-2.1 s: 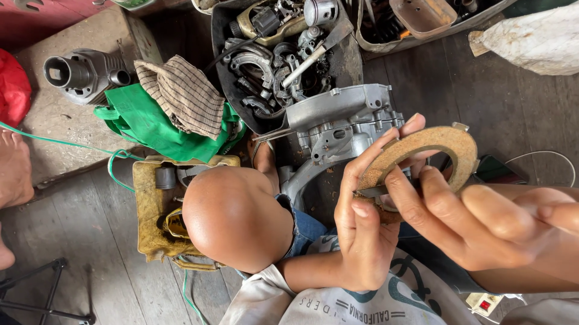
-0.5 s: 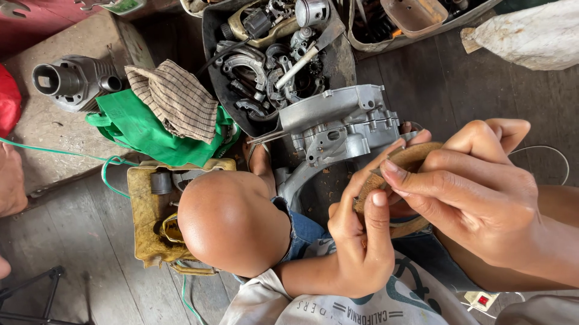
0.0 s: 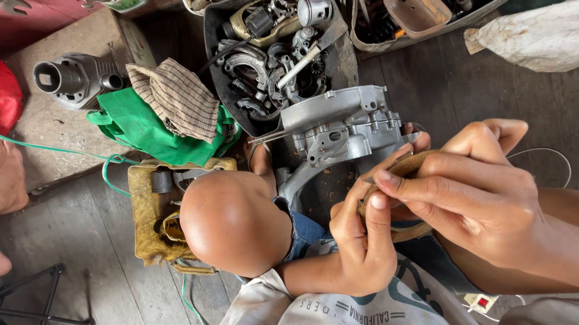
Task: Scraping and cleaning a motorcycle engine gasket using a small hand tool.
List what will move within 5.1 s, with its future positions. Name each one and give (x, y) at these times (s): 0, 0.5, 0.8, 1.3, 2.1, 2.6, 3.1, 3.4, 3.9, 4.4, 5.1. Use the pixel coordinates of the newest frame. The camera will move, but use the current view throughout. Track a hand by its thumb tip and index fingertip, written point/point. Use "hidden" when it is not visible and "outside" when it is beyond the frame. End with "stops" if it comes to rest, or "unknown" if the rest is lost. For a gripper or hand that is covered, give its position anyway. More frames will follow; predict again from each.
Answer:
cork-lined metal ring (clutch plate): (412, 193) (413, 195) (410, 197) (411, 203) (404, 198) (419, 183) (435, 194) (430, 191) (421, 196) (418, 193) (410, 182)
small metal scraper blade: (371, 181) (386, 172) (385, 176) (390, 188) (365, 187) (379, 163) (393, 194) (402, 186) (401, 198) (394, 198) (382, 186)
left hand: (378, 198)/(402, 169) (355, 194)/(396, 158) (352, 196)/(397, 159) (355, 204)/(391, 171) (368, 198)/(399, 155) (385, 221)/(406, 126) (382, 205)/(423, 159) (377, 202)/(419, 159) (372, 220)/(422, 169) (380, 209)/(411, 173) (390, 192)/(420, 157)
right hand: (402, 194)/(384, 178) (408, 194)/(404, 178) (410, 188)/(409, 189) (405, 189)/(428, 207) (394, 196)/(384, 189) (416, 178)/(408, 164) (437, 231)/(407, 196) (422, 196)/(420, 190) (425, 205)/(413, 191) (425, 204)/(408, 194) (411, 183)/(392, 185)

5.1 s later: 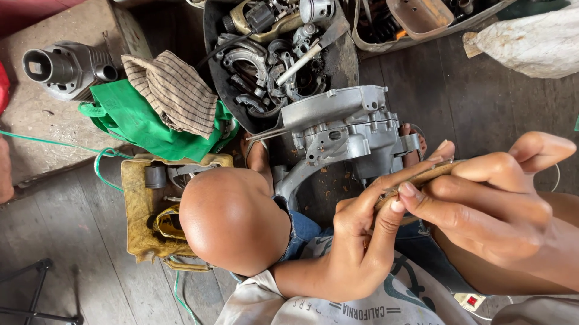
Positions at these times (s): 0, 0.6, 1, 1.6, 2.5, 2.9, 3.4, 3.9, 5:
cork-lined metal ring (clutch plate): (422, 188) (419, 183) (439, 180) (438, 199) (422, 196) (421, 194) (414, 186) (415, 178) (426, 188)
small metal scraper blade: (391, 190) (384, 172) (382, 203) (407, 207) (402, 200) (403, 193) (391, 188) (382, 182) (404, 182)
left hand: (403, 198)/(432, 162) (402, 183)/(433, 149) (397, 209)/(435, 155) (391, 219)/(434, 173) (376, 215)/(414, 170) (370, 212)/(402, 169) (384, 201)/(409, 156) (385, 201)/(406, 145) (376, 201)/(418, 155)
right hand: (422, 188)/(401, 189) (418, 181)/(400, 171) (424, 221)/(403, 203) (437, 226)/(430, 202) (428, 221)/(416, 207) (430, 215)/(421, 202) (413, 190)/(413, 199) (406, 194)/(399, 191) (429, 189)/(422, 180)

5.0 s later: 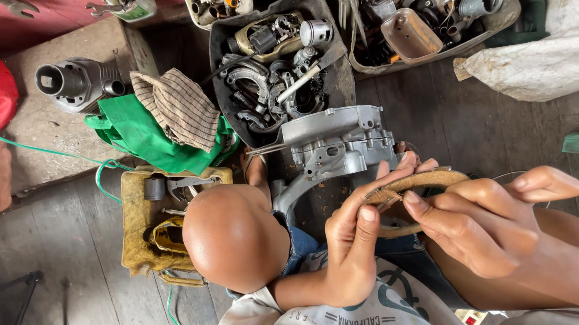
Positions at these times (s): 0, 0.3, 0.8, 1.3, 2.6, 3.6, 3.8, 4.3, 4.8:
cork-lined metal ring (clutch plate): (416, 200) (406, 206) (409, 210) (407, 210) (403, 211) (411, 213) (409, 212) (407, 213) (402, 202)
small metal scraper blade: (398, 196) (397, 197) hidden hidden (389, 197) (393, 208) (389, 208) (390, 202) (388, 187)
left hand: (370, 211)/(409, 170) (374, 210)/(406, 176) (383, 214)/(411, 182) (376, 214)/(403, 185) (360, 216)/(391, 178) (375, 222)/(405, 188) (370, 223)/(400, 184) (375, 221)/(402, 184) (377, 206)/(394, 172)
right hand: (421, 202)/(414, 194) (415, 203)/(422, 216) (428, 209)/(416, 209) (419, 203)/(415, 212) (420, 215)/(409, 207) (411, 218)/(420, 224) (419, 211)/(416, 218) (411, 213)/(419, 217) (408, 203)/(408, 200)

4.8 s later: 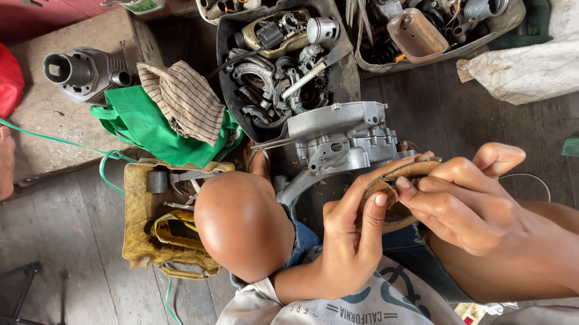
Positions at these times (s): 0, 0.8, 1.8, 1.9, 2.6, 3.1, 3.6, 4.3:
cork-lined metal ring (clutch plate): (405, 192) (402, 188) (398, 194) (398, 194) (398, 189) (398, 190) (399, 191) (394, 184)
small metal scraper blade: (391, 181) (375, 169) (382, 186) (381, 186) (371, 189) (377, 196) (376, 186) (391, 176)
left hand: (381, 195)/(399, 164) (376, 184)/(397, 155) (366, 198)/(387, 167) (366, 198)/(388, 167) (356, 198)/(376, 165) (354, 204)/(385, 169) (356, 201)/(389, 164) (356, 194)/(386, 158)
right hand: (410, 197)/(410, 193) (408, 177)/(396, 172) (400, 190)/(406, 202) (403, 195)/(404, 200) (399, 199)/(395, 201) (399, 236)/(390, 205) (404, 194)/(396, 190) (401, 186)/(409, 182)

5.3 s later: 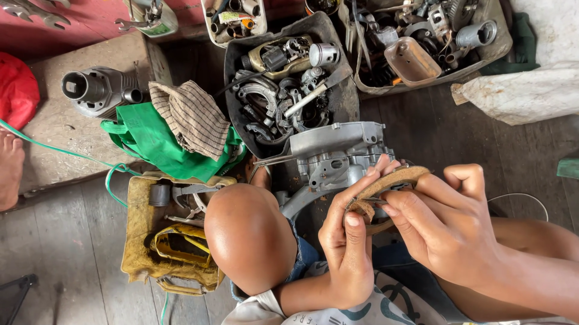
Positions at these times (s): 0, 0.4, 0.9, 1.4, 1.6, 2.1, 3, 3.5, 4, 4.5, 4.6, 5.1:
cork-lined metal ring (clutch plate): (387, 196) (388, 194) (388, 192) (390, 189) (387, 188) (382, 190) (376, 166) (364, 187) (398, 216) (404, 210) (404, 213) (410, 214)
small metal scraper blade: (373, 200) (374, 202) (370, 204) (376, 198) (373, 197) (363, 200) (385, 180) (394, 171) (395, 223) (400, 212) (403, 215) (410, 218)
left hand: (353, 218)/(375, 176) (360, 214)/(377, 175) (360, 213)/(379, 174) (364, 204)/(384, 167) (361, 203)/(380, 166) (354, 204)/(374, 165) (341, 168)/(361, 135) (364, 175)/(379, 166) (374, 218)/(386, 208) (321, 186)/(324, 174) (309, 182)/(312, 168) (294, 182)/(298, 178)
right hand: (390, 200)/(394, 205) (386, 198)/(386, 205) (378, 207)/(382, 211) (386, 196)/(398, 210) (380, 198)/(389, 208) (370, 195)/(377, 205) (381, 162)/(389, 170) (405, 165)/(413, 169) (411, 228)/(411, 231) (413, 210)/(428, 216) (417, 213)/(430, 219) (430, 217)/(438, 224)

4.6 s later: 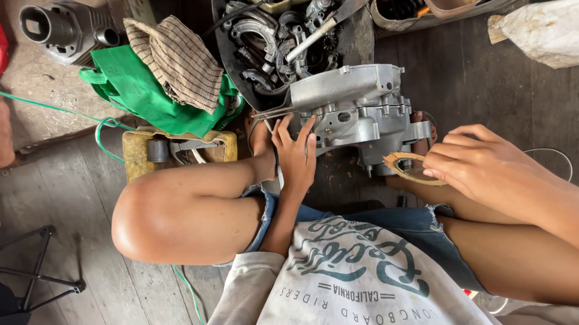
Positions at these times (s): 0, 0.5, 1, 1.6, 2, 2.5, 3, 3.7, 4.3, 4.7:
left hand: (310, 134)/(314, 118) (294, 134)/(299, 130) (292, 139)/(305, 144) (323, 148)/(333, 132) (336, 158)/(325, 159) (330, 166)/(314, 145) (333, 176)/(321, 151) (345, 175)/(333, 149) (337, 177)/(319, 159) (354, 156)/(343, 141)
right hand: (432, 169)/(445, 176) (446, 173)/(454, 181) (442, 174)/(456, 180) stops

